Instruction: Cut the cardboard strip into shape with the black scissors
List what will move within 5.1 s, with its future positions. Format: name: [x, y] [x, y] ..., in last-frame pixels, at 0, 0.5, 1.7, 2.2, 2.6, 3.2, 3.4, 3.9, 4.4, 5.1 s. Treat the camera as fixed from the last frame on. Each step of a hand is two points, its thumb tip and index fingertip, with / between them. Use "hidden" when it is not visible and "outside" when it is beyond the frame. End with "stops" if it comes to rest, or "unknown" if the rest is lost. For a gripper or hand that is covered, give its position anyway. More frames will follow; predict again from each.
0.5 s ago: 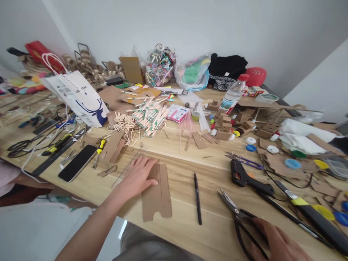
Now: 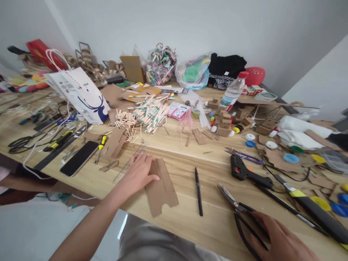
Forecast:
notched brown cardboard piece: [160, 187] [159, 188] [157, 198] [154, 200] [164, 169] [187, 164] [178, 156] [191, 155] stops
black scissors: [242, 215] [241, 220] [244, 214] [244, 218] [305, 215] [220, 184] [211, 195] [198, 221] stops
left hand: [154, 175]/[154, 162] [150, 174]/[148, 165] [148, 185]/[149, 168] [148, 194]/[153, 183] [161, 166]/[157, 162] [182, 181]/[174, 191] [175, 171]/[165, 184] [188, 174]/[173, 187] [191, 177]/[176, 189] [192, 178]/[177, 189]
right hand: [246, 225]/[246, 213] [244, 223]/[239, 213] [239, 214]/[238, 213] [239, 217]/[237, 215] [285, 207]/[265, 213] [196, 177]/[207, 187] [211, 202]/[195, 198] [198, 231]/[180, 210] [194, 225]/[182, 219] [194, 226]/[181, 219]

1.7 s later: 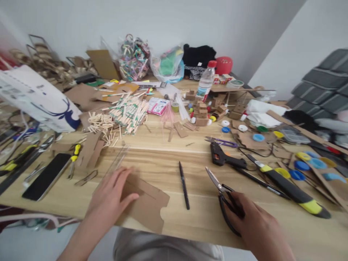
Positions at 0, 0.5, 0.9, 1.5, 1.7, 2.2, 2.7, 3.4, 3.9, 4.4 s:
notched brown cardboard piece: [144, 202] [140, 205] [144, 172] [166, 162] [155, 156] [167, 153] stops
black scissors: [225, 196] [225, 201] [269, 188] [198, 177] [189, 191] [182, 218] [181, 216] [181, 217] [181, 218] [179, 219]
left hand: [133, 191]/[131, 172] [133, 200]/[138, 187] [138, 170]/[136, 166] [160, 182]/[156, 193] [153, 173]/[146, 188] [166, 174]/[152, 191] [169, 176]/[156, 192] [169, 177]/[157, 192] [168, 178]/[155, 193] [169, 177]/[154, 193]
right hand: [220, 198]/[220, 196] [220, 201]/[219, 199] [254, 185]/[240, 192] [174, 175]/[187, 182] [187, 201]/[177, 196] [181, 230]/[165, 210] [175, 227]/[167, 220] [176, 227]/[166, 220] [176, 229]/[165, 217] [175, 233]/[174, 233]

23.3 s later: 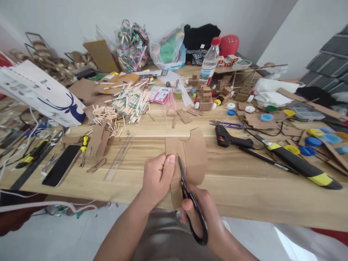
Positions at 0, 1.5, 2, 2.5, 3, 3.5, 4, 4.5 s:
notched brown cardboard piece: [186, 163] [189, 167] [189, 167] [189, 167] [187, 167] [188, 169] stops
left hand: [175, 151]/[163, 174] [183, 154]/[166, 179] [184, 155]/[167, 180] [182, 156]/[166, 181] [179, 156]/[165, 179] [176, 159]/[166, 181] [185, 163]/[170, 186] [191, 160]/[170, 184]
right hand: [183, 200]/[181, 207] [187, 203]/[177, 206] [188, 204]/[179, 206] [185, 200]/[178, 204] [189, 205]/[175, 204] [185, 204]/[175, 204] [190, 198]/[174, 202] [189, 200]/[176, 199]

